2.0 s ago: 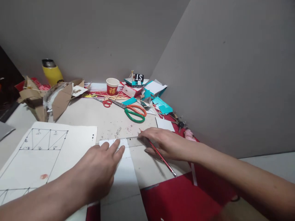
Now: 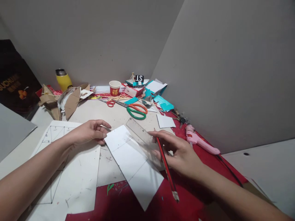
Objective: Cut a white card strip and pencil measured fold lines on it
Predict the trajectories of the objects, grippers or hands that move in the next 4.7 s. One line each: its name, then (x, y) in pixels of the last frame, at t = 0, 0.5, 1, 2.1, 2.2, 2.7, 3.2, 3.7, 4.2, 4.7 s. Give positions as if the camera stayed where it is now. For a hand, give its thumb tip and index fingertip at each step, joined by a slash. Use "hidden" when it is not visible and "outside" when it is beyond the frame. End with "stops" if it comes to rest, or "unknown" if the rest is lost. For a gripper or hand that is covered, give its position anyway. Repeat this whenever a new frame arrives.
white card strip: (133, 165) (133, 163) (134, 159) (131, 159) (131, 159) (131, 159) (131, 159) (134, 161) (133, 169) (124, 155)
clear plastic ruler: (147, 142) (141, 142) (146, 133) (148, 141) (147, 141) (113, 148) (104, 158) (104, 155) (106, 145) (91, 143)
red pencil: (166, 165) (155, 165) (173, 154) (175, 148) (173, 153) (144, 157) (148, 138) (133, 134) (146, 130) (157, 121)
left hand: (111, 136)/(111, 129) (109, 141)/(114, 130) (108, 141)/(115, 129) (107, 129)/(109, 125) (111, 125)/(111, 125) (116, 128)/(117, 132) (109, 141)/(112, 126) (110, 133)/(111, 122) (107, 126)/(110, 121) (105, 124)/(107, 122)
right hand: (152, 149)/(147, 135) (144, 149)/(139, 136) (144, 138)/(140, 127) (145, 137)/(142, 126) (143, 140)/(141, 127) (128, 156)/(126, 137) (134, 129)/(131, 123) (125, 133)/(121, 125) (131, 135)/(125, 128) (139, 124)/(136, 117)

